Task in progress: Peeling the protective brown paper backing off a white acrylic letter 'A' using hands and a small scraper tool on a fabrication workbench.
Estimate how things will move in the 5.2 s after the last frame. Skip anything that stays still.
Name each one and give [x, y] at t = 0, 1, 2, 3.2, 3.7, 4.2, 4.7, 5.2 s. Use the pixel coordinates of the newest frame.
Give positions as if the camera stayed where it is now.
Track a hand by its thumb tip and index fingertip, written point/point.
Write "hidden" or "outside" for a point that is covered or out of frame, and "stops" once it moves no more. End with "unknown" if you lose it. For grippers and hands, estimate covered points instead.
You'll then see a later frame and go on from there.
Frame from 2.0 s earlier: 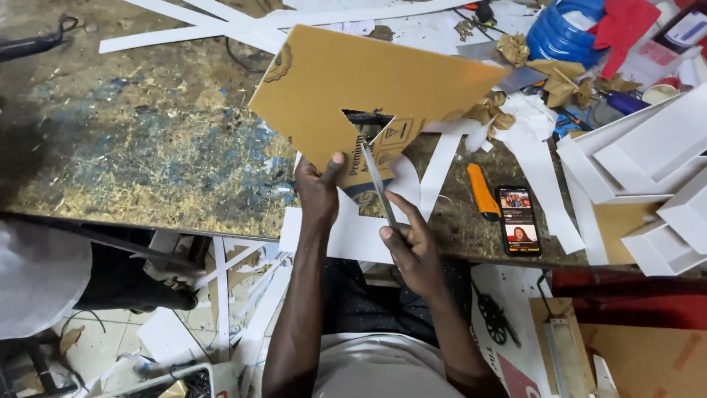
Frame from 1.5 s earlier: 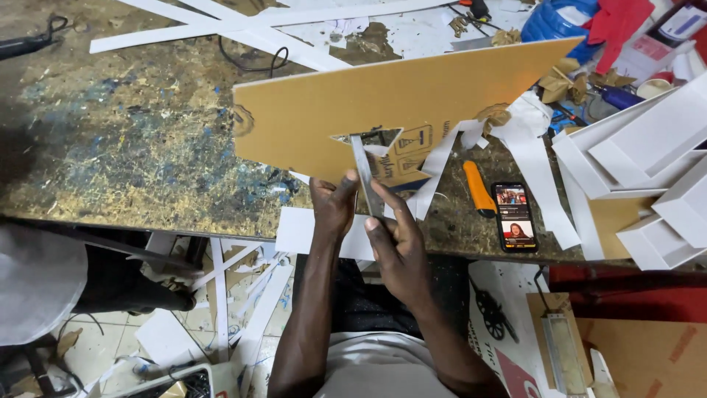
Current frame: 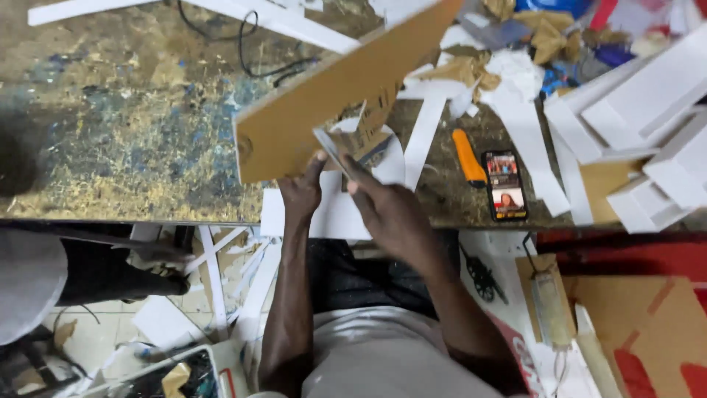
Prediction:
acrylic letter A with brown paper backing: [331, 105] [358, 117] [373, 108] [381, 142] [370, 93] [380, 106] [369, 108] [379, 124]
flat metal file (scraper tool): [337, 157] [369, 148] [369, 149] [410, 139] [387, 166] [382, 158] [382, 157] [401, 158]
left hand: [322, 154]/[314, 141] [335, 160]/[318, 143] [352, 130]/[332, 109] [375, 192]/[325, 164] [344, 148]/[341, 142] [338, 158]/[337, 156] [337, 146]/[335, 157] [346, 155]/[336, 153]
right hand: [354, 193]/[338, 170] [367, 176]/[355, 141] [373, 179]/[367, 151] [413, 156]/[411, 154] [404, 191]/[392, 174] [379, 173]/[380, 147] [385, 187]/[379, 161] [406, 168]/[399, 155]

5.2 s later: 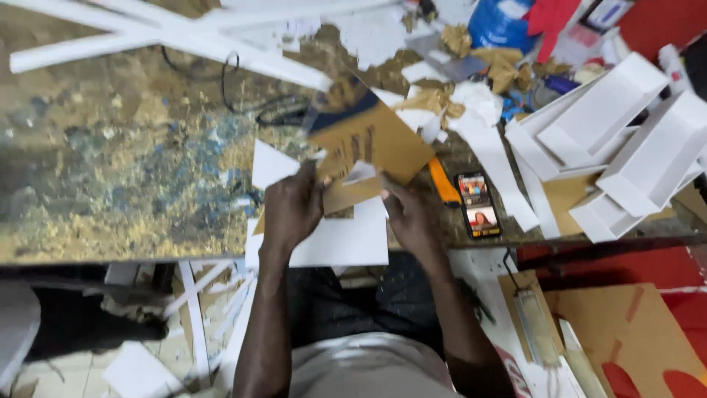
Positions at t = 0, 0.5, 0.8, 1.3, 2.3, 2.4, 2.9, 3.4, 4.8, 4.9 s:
acrylic letter A with brown paper backing: [356, 149] [342, 155] [361, 132] [345, 129] [321, 127] [326, 124] [329, 133] [328, 155] [341, 164] [335, 165]
flat metal file (scraper tool): [378, 180] [373, 195] [388, 186] [363, 174] [372, 176] [358, 188] [361, 180] [359, 200] [394, 207] [401, 204]
left hand: [326, 179]/[316, 177] [318, 154]/[263, 140] [337, 158]/[318, 129] [337, 162]/[335, 166] [314, 160]/[309, 161] [317, 162]/[310, 165] [325, 169]/[321, 174] [305, 165]/[307, 171] [315, 171]/[314, 170] [314, 172]/[311, 171]
right hand: [383, 190]/[376, 178] [369, 194]/[358, 165] [391, 183]/[377, 156] [369, 198]/[367, 180] [379, 212]/[382, 185] [367, 223]/[366, 188] [371, 209]/[371, 180] [366, 233]/[365, 198] [412, 249]/[406, 214] [416, 245]/[411, 209]

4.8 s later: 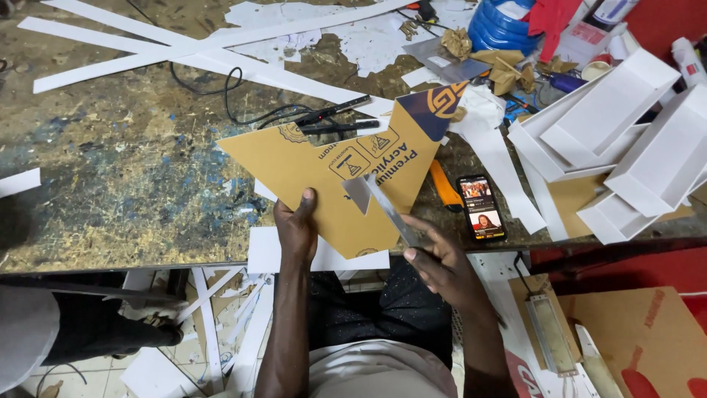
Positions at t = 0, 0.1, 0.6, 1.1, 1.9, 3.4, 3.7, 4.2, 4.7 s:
acrylic letter A with brown paper backing: [337, 171] [332, 173] [336, 188] [323, 144] [284, 158] [233, 151] [235, 143] [224, 120] [243, 144]
flat metal file (scraper tool): [392, 212] [399, 209] [448, 148] [408, 155] [367, 187] [363, 193] [368, 192] [370, 198] [347, 212]
left hand: [312, 179]/[311, 177] [310, 180]/[308, 179] [333, 190]/[319, 182] [320, 223]/[317, 232] [339, 216]/[322, 199] [320, 208]/[297, 186] [317, 203]/[297, 184] [303, 173]/[291, 158] [328, 197]/[310, 181]
right hand: [410, 254]/[404, 218] [414, 249]/[410, 213] [441, 188]/[455, 157] [391, 188]/[412, 165] [366, 207]/[362, 177] [374, 220]/[370, 191] [378, 217]/[372, 191] [374, 228]/[373, 195] [350, 218]/[347, 179]

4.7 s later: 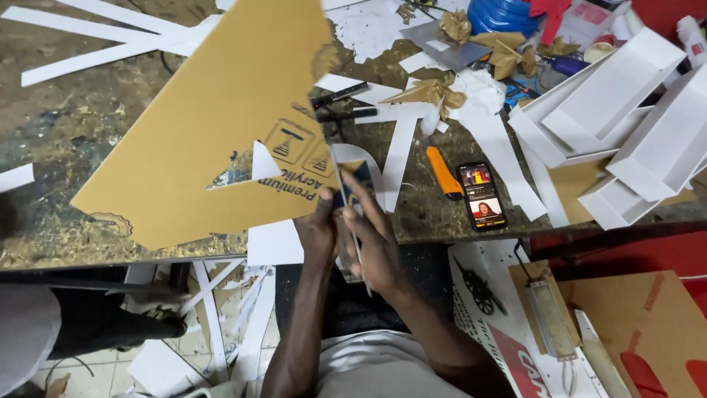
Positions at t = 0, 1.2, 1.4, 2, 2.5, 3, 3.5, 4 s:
acrylic letter A with brown paper backing: [237, 138] [291, 137] [293, 128] [289, 134] [257, 129] [500, 116] [625, 114] [625, 114]
flat metal file (scraper tool): [346, 205] [382, 178] [370, 174] [433, 161] [400, 205] [426, 200] [450, 195] [450, 195]
left hand: [326, 190]/[308, 174] [348, 204]/[338, 192] [336, 208]/[325, 189] [303, 211]/[288, 186] [317, 190]/[302, 175] [438, 233]/[429, 184] [384, 250]/[380, 212] [333, 256]/[348, 220]
right hand: [348, 211]/[344, 171] [393, 208]/[381, 173] [392, 220]/[395, 174] [426, 196]/[438, 166] [385, 220]/[386, 186] [440, 209]/[437, 204] [493, 170]/[499, 161] [394, 203]/[397, 183]

